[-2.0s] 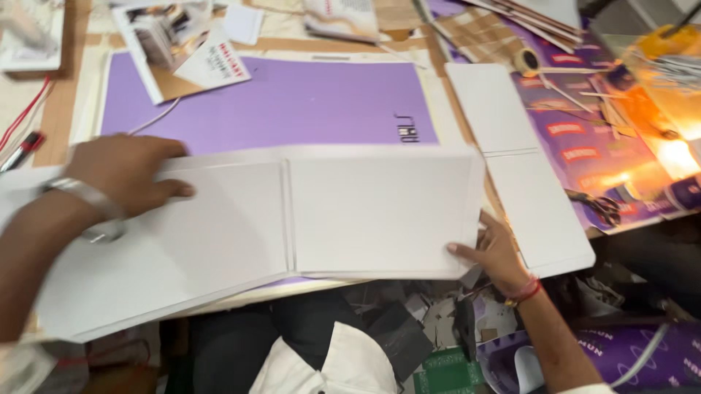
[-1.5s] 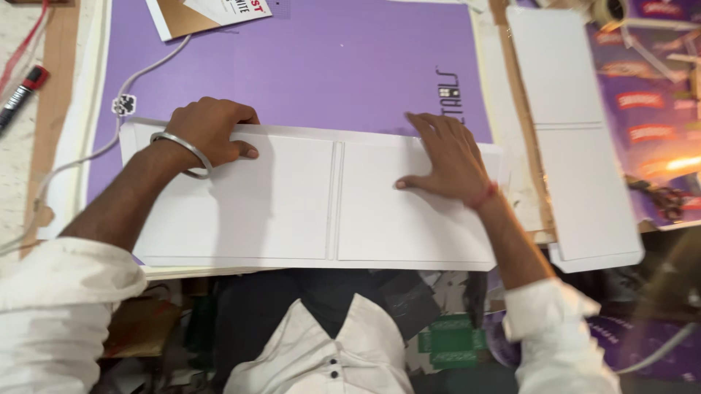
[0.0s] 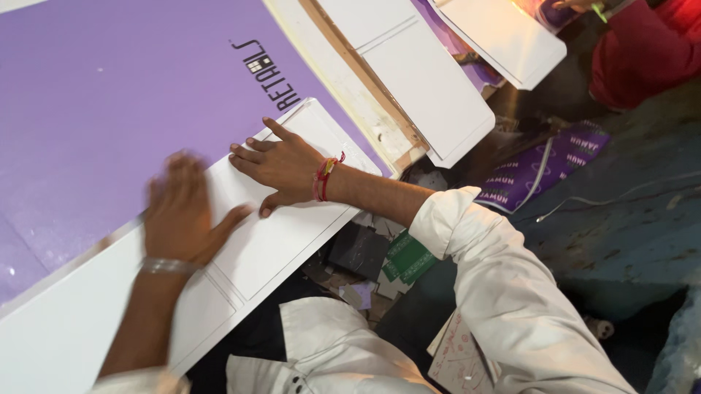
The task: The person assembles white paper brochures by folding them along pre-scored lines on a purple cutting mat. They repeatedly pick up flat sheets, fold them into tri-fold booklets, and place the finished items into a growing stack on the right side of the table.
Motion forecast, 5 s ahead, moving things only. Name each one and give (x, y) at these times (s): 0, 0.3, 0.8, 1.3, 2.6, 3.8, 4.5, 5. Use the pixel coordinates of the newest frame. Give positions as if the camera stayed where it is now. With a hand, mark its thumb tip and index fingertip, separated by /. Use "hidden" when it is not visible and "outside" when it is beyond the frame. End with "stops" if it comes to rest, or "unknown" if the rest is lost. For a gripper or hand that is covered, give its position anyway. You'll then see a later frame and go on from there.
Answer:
white two-panel brochure cover: (208, 274) (197, 262) (182, 293) (174, 291) (129, 243) (122, 252) (169, 261) (173, 277)
right hand: (265, 219)/(232, 155) (277, 205)/(243, 142) (273, 199)/(249, 140) (269, 192)/(246, 138) (211, 129)/(214, 96) (335, 171)/(344, 141) (220, 205)/(180, 151) (235, 227)/(197, 181)

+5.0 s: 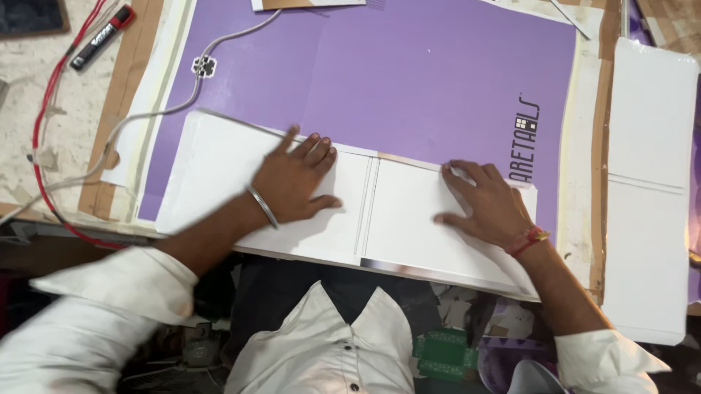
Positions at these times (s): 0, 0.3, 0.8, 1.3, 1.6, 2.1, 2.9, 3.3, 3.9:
white two-panel brochure cover: (368, 210) (374, 203) (373, 206) (363, 206) (354, 211) (366, 218) (363, 224) (380, 215) (439, 217)
left hand: (337, 199)/(328, 143) (301, 181)/(272, 116) (413, 189)/(387, 132) (283, 170)/(234, 117) (299, 179)/(242, 130) (442, 231)/(436, 161) (440, 253)/(447, 208) (406, 279)/(417, 270) (362, 235)/(368, 228)
right hand: (435, 220)/(445, 168) (441, 220)/(450, 160) (445, 216)/(455, 155) (462, 215)/(483, 163) (464, 213)/(486, 168) (472, 223)/(501, 175) (442, 218)/(449, 166) (455, 227)/(470, 189) (531, 315)/(505, 294)

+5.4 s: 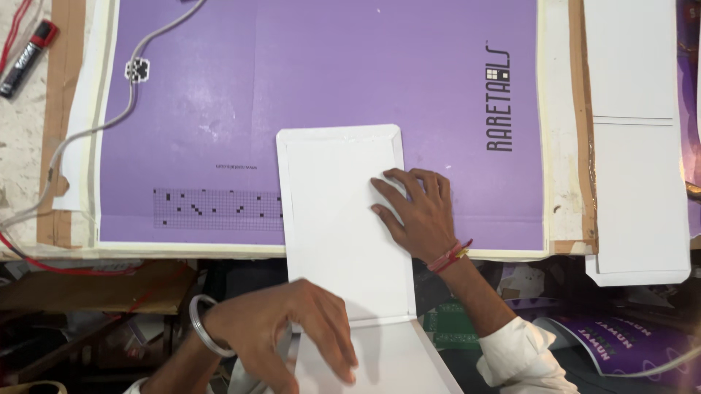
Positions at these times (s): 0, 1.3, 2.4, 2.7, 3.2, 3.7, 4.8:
white two-panel brochure cover: (356, 320) (352, 327) (348, 343) (350, 350) (343, 350) (343, 378) (360, 96)
left hand: (305, 387)/(341, 355) (291, 179)/(275, 153) (297, 196)/(291, 170) (307, 192)/(298, 165) (282, 228)/(268, 183) outside (394, 245)/(413, 211)
right hand: (376, 207)/(375, 183) (385, 185)/(399, 145) (375, 194)/(376, 169) (373, 209)/(379, 181) (365, 207)/(379, 186) (357, 187)/(360, 175) (432, 269)/(438, 237)

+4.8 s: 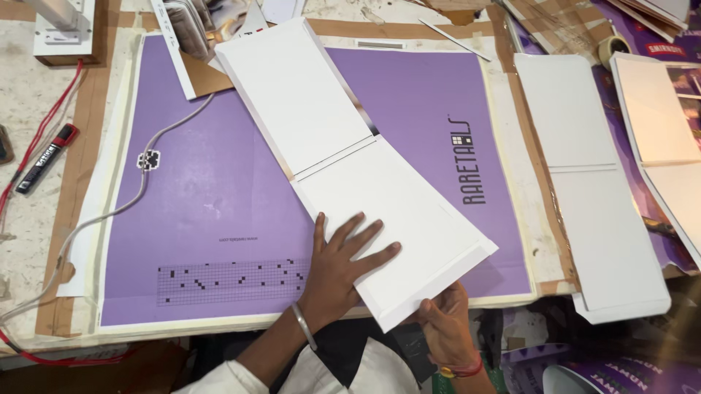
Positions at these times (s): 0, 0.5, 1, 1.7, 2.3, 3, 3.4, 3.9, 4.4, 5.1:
white two-panel brochure cover: (336, 159) (339, 182) (357, 322) (351, 329) (351, 331) (366, 369) (375, 386) outside outside (344, 327)
left hand: (385, 281)/(396, 247) (358, 297)/(376, 276) (280, 268)/(282, 248) (295, 218)/(277, 174) (288, 222)/(271, 178) (302, 233)/(284, 189) (299, 248)/(293, 229) (346, 294)/(305, 255) (312, 296)/(261, 261) (300, 261)/(299, 248)
right hand: (423, 298)/(424, 268) (425, 265)/(434, 250) (370, 236)/(371, 226) (370, 199)/(379, 170) (365, 199)/(374, 165) (356, 230)/(358, 174) (360, 245)/(346, 206) (345, 279)/(348, 232) (360, 255)/(356, 225) (440, 250)/(446, 225)

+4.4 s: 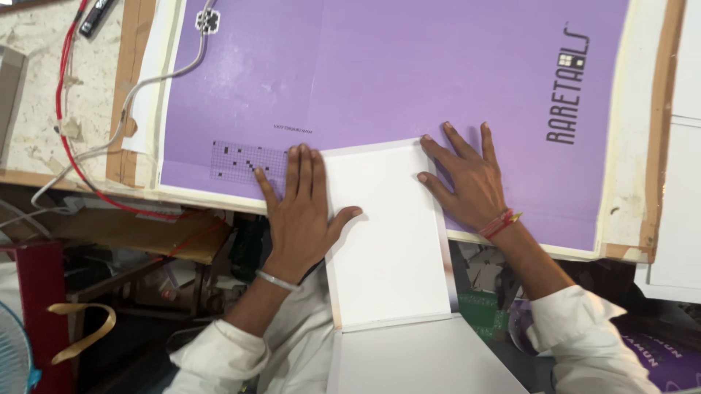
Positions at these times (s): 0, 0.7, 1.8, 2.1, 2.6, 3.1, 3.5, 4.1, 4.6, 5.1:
white two-panel brochure cover: (395, 322) (380, 246) outside outside outside outside hidden hidden hidden hidden
white two-panel brochure cover: (686, 120) (686, 120) outside (686, 171) (490, 171) (404, 170) (394, 179) (417, 175) (401, 183) (397, 183)
left hand: (356, 206)/(311, 155) (353, 166)/(354, 152) (437, 152)/(446, 124) (516, 159)/(508, 159) (410, 150)/(429, 119) (306, 121)/(313, 90) (310, 124)/(302, 102) (299, 154)/(275, 90) (447, 198)/(444, 129) (426, 188)/(418, 117)
right hand: (419, 178)/(424, 143) (518, 197)/(536, 170) outside (678, 268)/outside (469, 218)/(508, 163) (496, 168)/(503, 92) (483, 159)/(488, 119) (473, 191)/(497, 109) (465, 188)/(469, 118) (460, 193)/(466, 125)

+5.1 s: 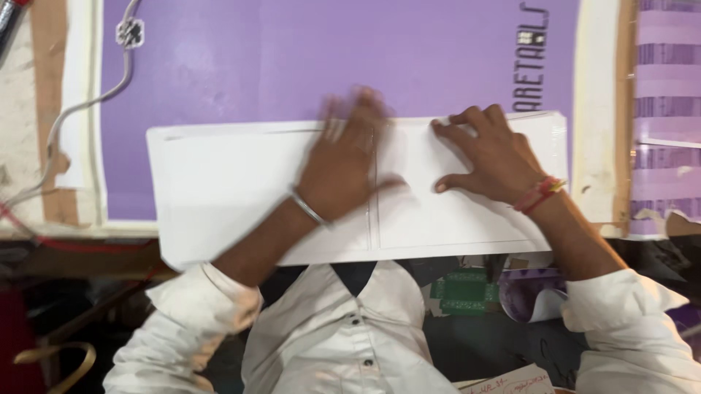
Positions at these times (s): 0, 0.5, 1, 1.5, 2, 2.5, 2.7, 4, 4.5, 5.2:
white two-panel brochure cover: (372, 189) (365, 193) (364, 202) (358, 187) (368, 196) (373, 195) (374, 203) (372, 147) (377, 154) (365, 176)
left hand: (397, 196)/(382, 126) (387, 184)/(351, 115) (453, 208)/(448, 127) (520, 212)/(524, 126) (285, 178)/(239, 132) (325, 254)/(336, 262) (322, 256)/(322, 253) (290, 99)/(293, 63) (294, 104)/(300, 73) (316, 151)/(303, 107)
right hand: (432, 197)/(432, 129) (431, 197)/(441, 112) (488, 180)/(521, 96) (491, 160)/(511, 116) (494, 152)/(519, 111) (382, 156)/(388, 84) (349, 166)/(350, 108) (381, 245)/(360, 242) (437, 153)/(455, 54) (420, 162)/(429, 108)

